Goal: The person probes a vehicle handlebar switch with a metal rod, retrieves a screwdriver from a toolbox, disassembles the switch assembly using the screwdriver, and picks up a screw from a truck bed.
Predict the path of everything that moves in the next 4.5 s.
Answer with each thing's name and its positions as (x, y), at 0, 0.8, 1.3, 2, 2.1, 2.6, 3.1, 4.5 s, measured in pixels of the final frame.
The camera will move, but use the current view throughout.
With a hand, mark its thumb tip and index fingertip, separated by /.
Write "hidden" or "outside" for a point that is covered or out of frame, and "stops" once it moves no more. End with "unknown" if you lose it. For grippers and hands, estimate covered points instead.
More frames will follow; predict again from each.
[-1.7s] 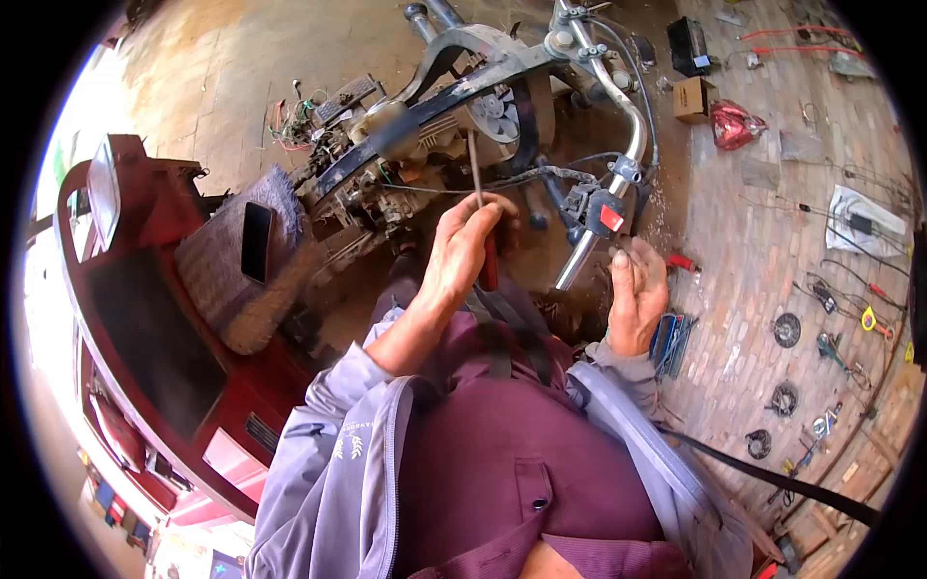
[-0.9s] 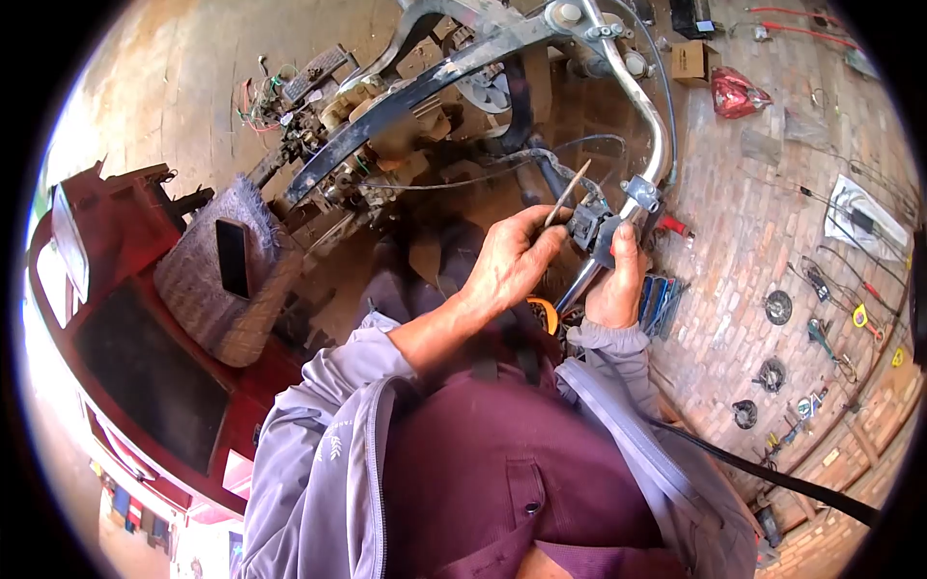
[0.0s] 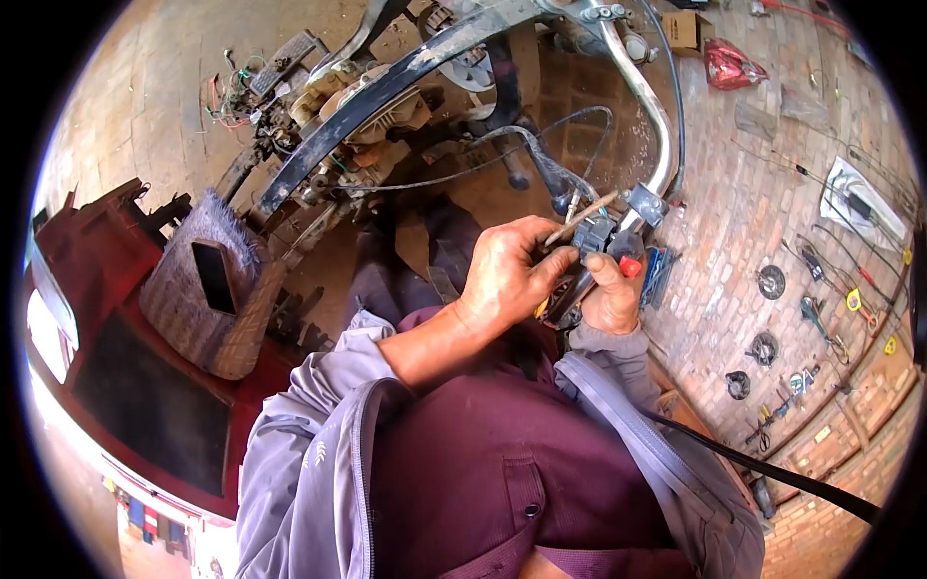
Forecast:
long flat screwdriver with red handle: (547, 242) (508, 252) (512, 250) (513, 255) (514, 254) (524, 236) (531, 230) (527, 243)
left hand: (564, 250)/(561, 237) (509, 264)/(510, 247) (499, 267)/(503, 247) (507, 264)/(511, 253) (507, 262)/(511, 253) (500, 240)/(493, 238) (501, 238)/(499, 230) (510, 263)/(516, 244)
right hand: (591, 257)/(599, 223) (638, 280)/(583, 211) (655, 281)/(584, 211) (641, 281)/(587, 207) (640, 283)/(588, 206) (635, 289)/(595, 200) stops

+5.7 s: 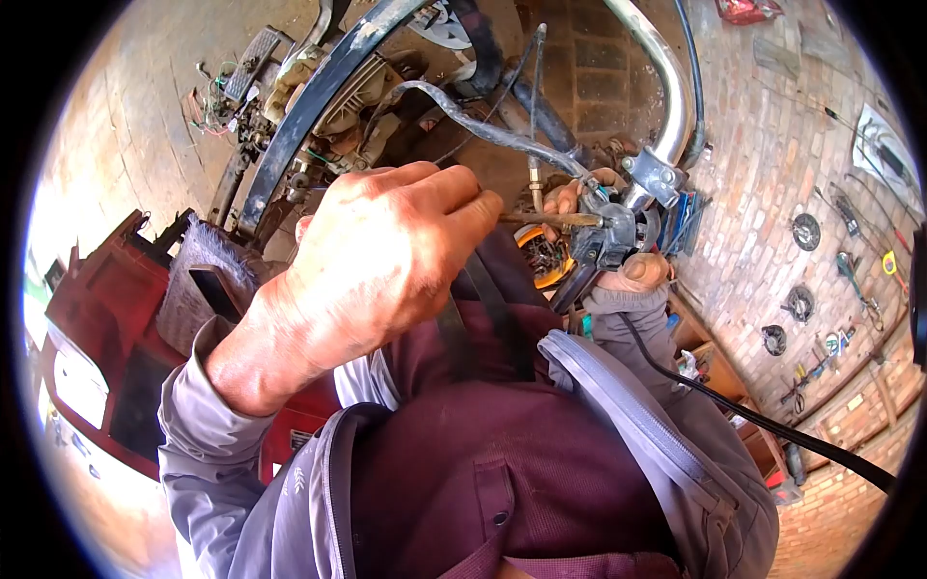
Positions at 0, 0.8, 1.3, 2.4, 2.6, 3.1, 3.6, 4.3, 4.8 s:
long flat screwdriver with red handle: (485, 217) (495, 218) (496, 233) (497, 220) (495, 222) (492, 216) (497, 215) (491, 217) (481, 229)
left hand: (456, 237)/(486, 203) (473, 229)/(498, 204) (489, 244)/(487, 228) (484, 230)/(494, 205) (482, 237)/(495, 209) (473, 231)/(501, 202) (492, 227)/(506, 202) (494, 229)/(503, 209) (500, 236)/(503, 217)

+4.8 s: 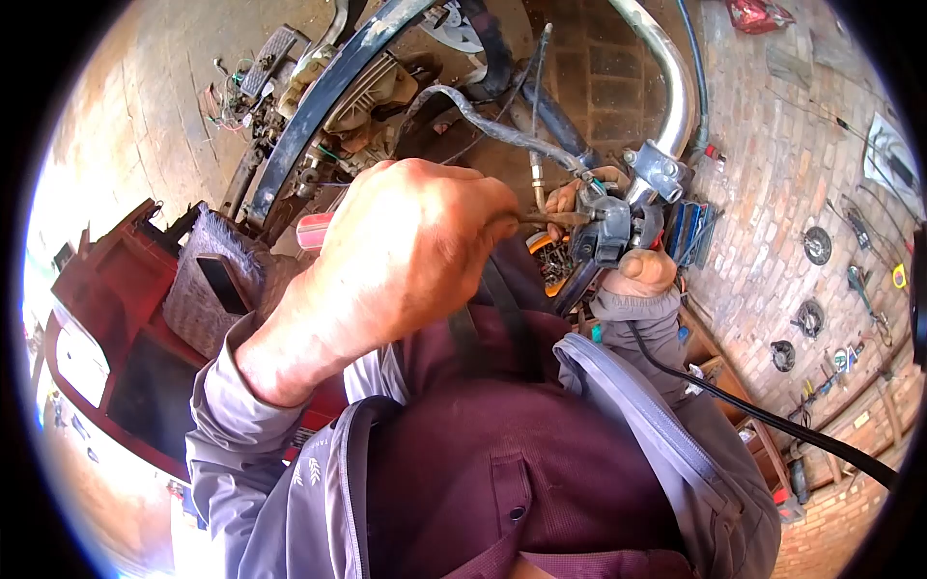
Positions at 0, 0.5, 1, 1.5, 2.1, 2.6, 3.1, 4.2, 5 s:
long flat screwdriver with red handle: (478, 220) (480, 215) (500, 229) (422, 232) (380, 258) (443, 320) (535, 350) hidden hidden
black handlebar switch with red button: (616, 230) (615, 229) (609, 229) (594, 229) (606, 228) (608, 224) (608, 224) hidden hidden
left hand: (497, 228)/(500, 208) (496, 215)/(492, 203) (491, 225)/(493, 222) (419, 237)/(428, 241) (376, 263)/(389, 266) (438, 327)/(439, 315) (532, 358)/(530, 345) (714, 263)/(717, 250) (738, 260)/(737, 252)
right hand: (630, 268)/(591, 166) (628, 269)/(593, 165) (631, 269)/(587, 168) (650, 265)/(616, 169) (673, 268)/(639, 179) (586, 317)/(571, 293) (562, 360)/(559, 359) (658, 306)/(655, 306) (625, 290)/(612, 289)

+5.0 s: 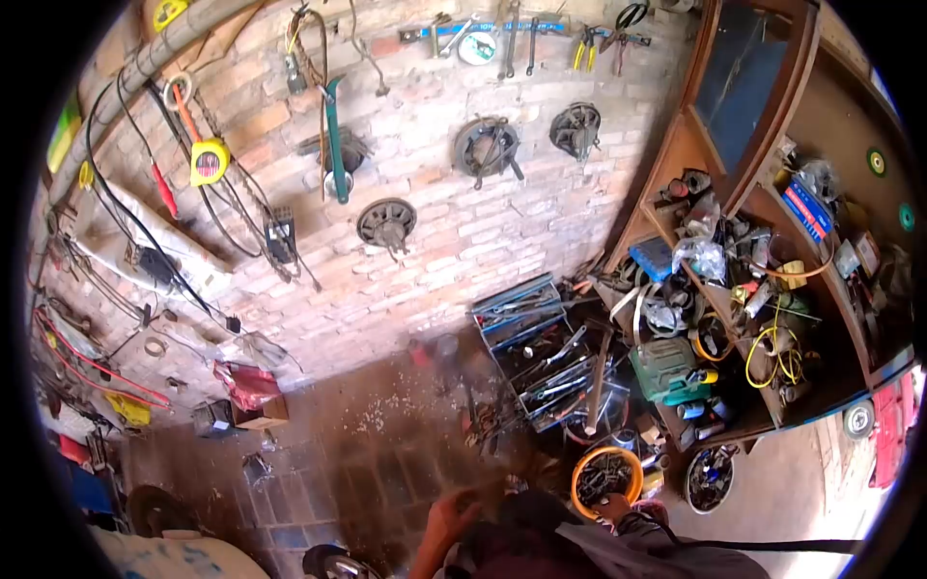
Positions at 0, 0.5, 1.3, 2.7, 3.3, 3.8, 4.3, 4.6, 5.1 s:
left hand: (479, 505)/(474, 492) (481, 461)/(478, 448) (427, 449)/(427, 437) (395, 444)/(399, 436) (385, 450)/(389, 442) (399, 445)/(403, 436) (432, 449)/(435, 441) (468, 445)/(471, 435) (493, 443)/(497, 434)
right hand: (590, 506)/(595, 508) (595, 484)/(598, 485) (554, 447)/(560, 446) (526, 539)/(525, 542) (527, 530)/(526, 534) (530, 537)/(529, 541) (548, 536)/(544, 541) (568, 538)/(563, 543) (590, 534)/(585, 537)

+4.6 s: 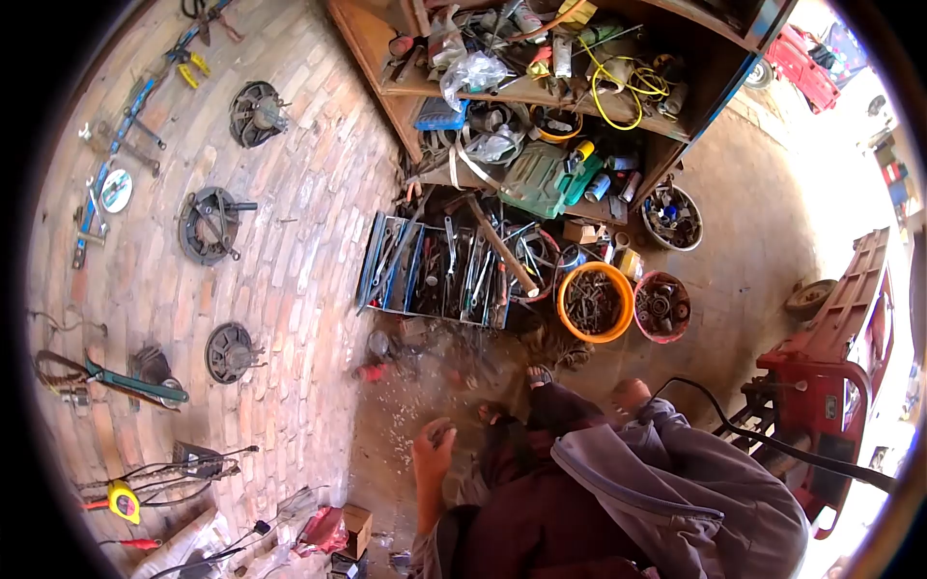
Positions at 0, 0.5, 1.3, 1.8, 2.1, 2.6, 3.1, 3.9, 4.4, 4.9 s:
long flat screwdriver with red handle: hidden hidden hidden hidden hidden (454, 354) (461, 317) hidden hidden hidden
left hand: (452, 430)/(446, 420) (466, 409)/(461, 397) (453, 393)/(453, 382) (394, 398)/(395, 390) (435, 406)/(437, 399) (458, 358)/(459, 352) (464, 320)/(466, 312) (473, 304)/(461, 284) (473, 299)/(467, 287) (469, 299)/(458, 285)
right hand: (610, 392)/(610, 398) (622, 371)/(622, 375) (617, 395)/(615, 398) (533, 417)/(535, 416) (505, 380)/(509, 378) (502, 342)/(506, 341) (510, 319)/(516, 318) (508, 322)/(516, 319) (530, 352)/(536, 350) (468, 346)/(483, 343)

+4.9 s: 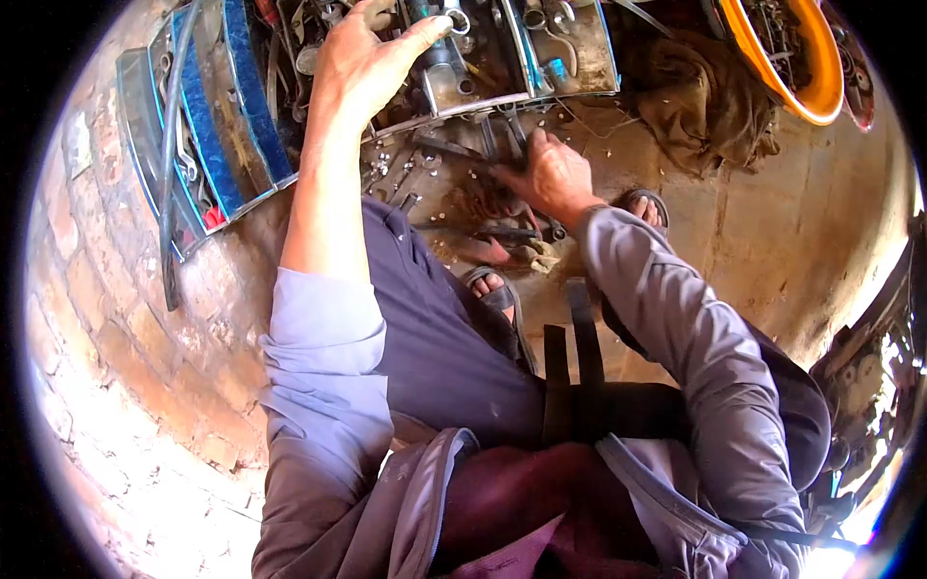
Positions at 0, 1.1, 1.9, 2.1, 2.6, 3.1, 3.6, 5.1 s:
long-handled dark metal snips: (510, 156) (494, 152) (481, 197) (457, 238) (361, 234) (334, 242) (334, 242) hidden
small screwdriver with red handle: (269, 17) (269, 17) (269, 17) (269, 17) (269, 17) (269, 17) (269, 17) outside
left hand: (435, 26)/(375, 10) (350, 32)/(333, 23) (309, 66)/(297, 54) (275, 94)/(267, 76) (221, 145)/(213, 130) (395, 93)/(381, 66) (434, 81)/(425, 58) (291, 47)/(286, 50)
right hand: (499, 173)/(538, 147) (520, 194)/(528, 167) (491, 235)/(500, 204) (486, 273)/(487, 247) (375, 251)/(371, 237) (452, 226)/(442, 207) (444, 204)/(434, 189) (596, 369)/(584, 329)

